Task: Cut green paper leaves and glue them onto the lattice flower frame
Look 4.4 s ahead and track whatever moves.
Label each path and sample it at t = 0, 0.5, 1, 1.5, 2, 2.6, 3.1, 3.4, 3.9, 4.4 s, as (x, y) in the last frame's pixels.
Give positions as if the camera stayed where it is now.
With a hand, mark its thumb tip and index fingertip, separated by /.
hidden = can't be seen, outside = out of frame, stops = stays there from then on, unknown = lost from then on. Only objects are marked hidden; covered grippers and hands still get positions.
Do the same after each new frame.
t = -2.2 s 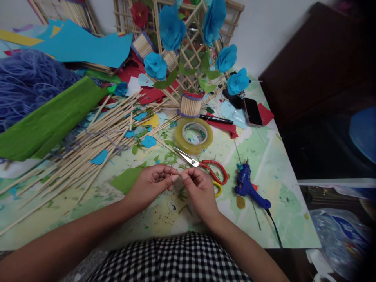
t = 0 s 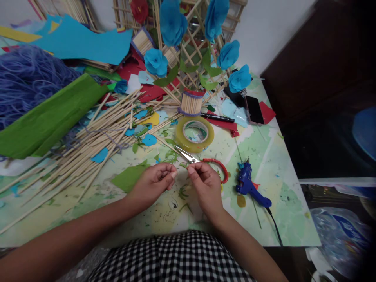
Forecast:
small thin green paper strip: (183, 168) (178, 178) (181, 169) (178, 177) (188, 183) (201, 173) (204, 172) (201, 170) (198, 171) (196, 171)
left hand: (178, 173)/(176, 178) (181, 176)/(175, 177) (181, 174)/(177, 176) (182, 176)/(177, 177) (188, 192)/(182, 205) (135, 156)/(139, 159) (81, 128)/(91, 128) (95, 121)/(94, 110) (126, 123)/(128, 129) (143, 150)/(149, 144)
right hand: (188, 169)/(187, 170) (180, 176)/(179, 179) (187, 170)/(183, 172) (182, 176)/(176, 178) (189, 178)/(179, 182) (221, 166)/(211, 162) (210, 168)/(201, 165) (206, 168)/(196, 165) (202, 168)/(191, 169) (201, 171)/(188, 167)

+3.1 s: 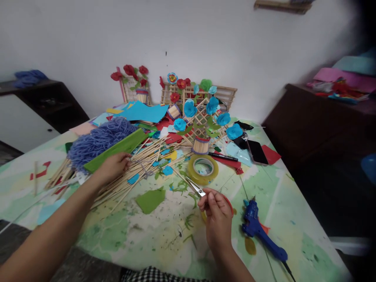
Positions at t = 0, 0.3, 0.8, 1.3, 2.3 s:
small thin green paper strip: (205, 197) (203, 195) (201, 196) (199, 195) (201, 204)
left hand: (131, 159)/(134, 159) (139, 155)/(139, 148) (155, 157)/(155, 161) (167, 171)/(170, 169) (205, 206)/(194, 204)
right hand: (209, 193)/(204, 191) (206, 192)/(200, 191) (203, 193)/(196, 195) (201, 193)/(194, 192) (210, 192)/(204, 197)

